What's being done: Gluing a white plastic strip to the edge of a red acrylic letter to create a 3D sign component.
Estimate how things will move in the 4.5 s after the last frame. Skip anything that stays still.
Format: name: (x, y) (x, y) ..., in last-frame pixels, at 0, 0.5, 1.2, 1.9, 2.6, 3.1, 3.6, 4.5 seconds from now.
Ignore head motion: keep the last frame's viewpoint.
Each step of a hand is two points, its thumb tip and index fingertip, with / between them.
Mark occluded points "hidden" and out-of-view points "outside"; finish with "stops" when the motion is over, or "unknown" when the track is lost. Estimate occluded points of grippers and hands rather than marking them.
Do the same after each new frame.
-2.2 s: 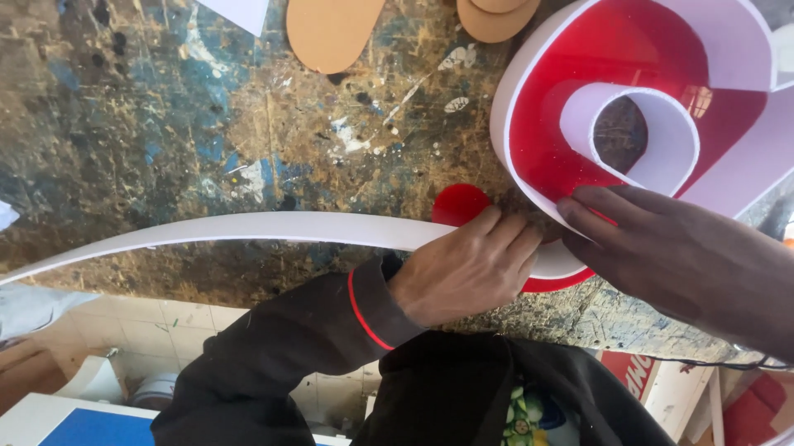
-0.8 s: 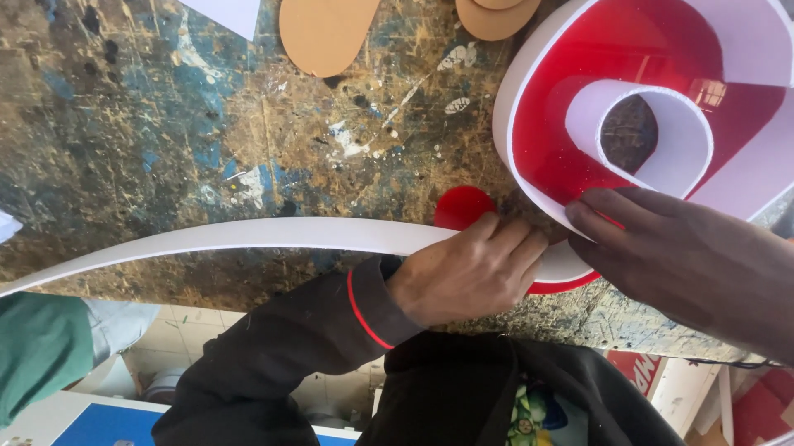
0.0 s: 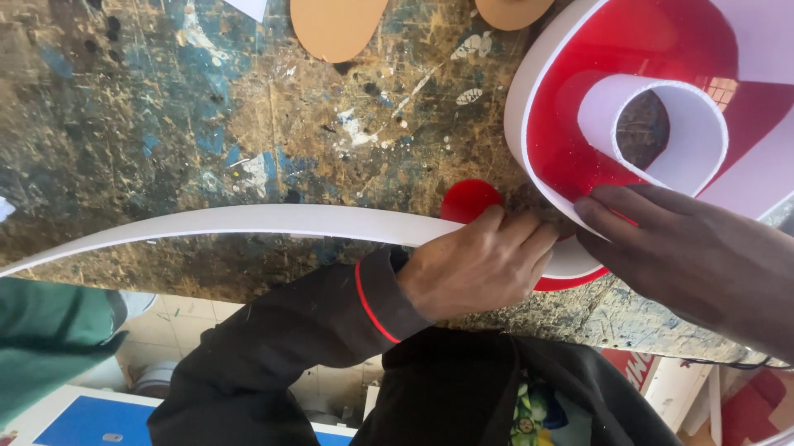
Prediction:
long curved white plastic strip: (275, 218) (275, 222) (275, 220) (292, 221) (289, 221) (282, 201) (286, 197) (295, 193)
left hand: (539, 242)/(539, 228) (528, 241)/(518, 242) (531, 238)/(529, 231) (507, 237)/(535, 233) (546, 237)/(546, 227) (549, 246)/(524, 250) (553, 246)/(520, 256) (558, 247)/(527, 250)
right hand: (637, 260)/(583, 221) (611, 254)/(593, 236) (640, 261)/(646, 250) (665, 208)/(680, 240) (593, 312)/(708, 260) (571, 303)/(679, 244) stops

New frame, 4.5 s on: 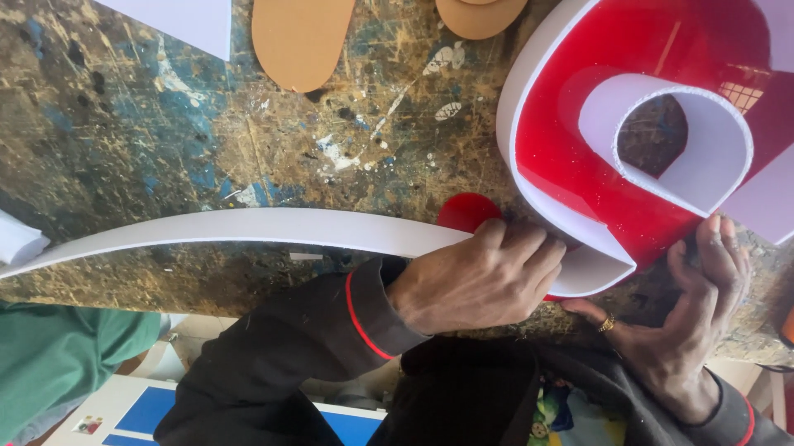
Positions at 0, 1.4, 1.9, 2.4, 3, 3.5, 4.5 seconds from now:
long curved white plastic strip: (275, 224) (287, 246) (274, 258) (264, 233) (270, 231) (274, 238) (276, 233)
small white glue bottle with nozzle: outside outside outside outside (630, 318) (619, 325) (645, 326)
left hand: (545, 261)/(513, 265) (517, 250)/(536, 243) (501, 246)/(535, 247) (496, 240)/(530, 231) (497, 228)/(526, 221) stops
right hand: (562, 312)/(675, 251) (608, 343)/(707, 277) outside outside (620, 343)/(663, 328) (611, 348)/(649, 332) (640, 349)/(682, 336)

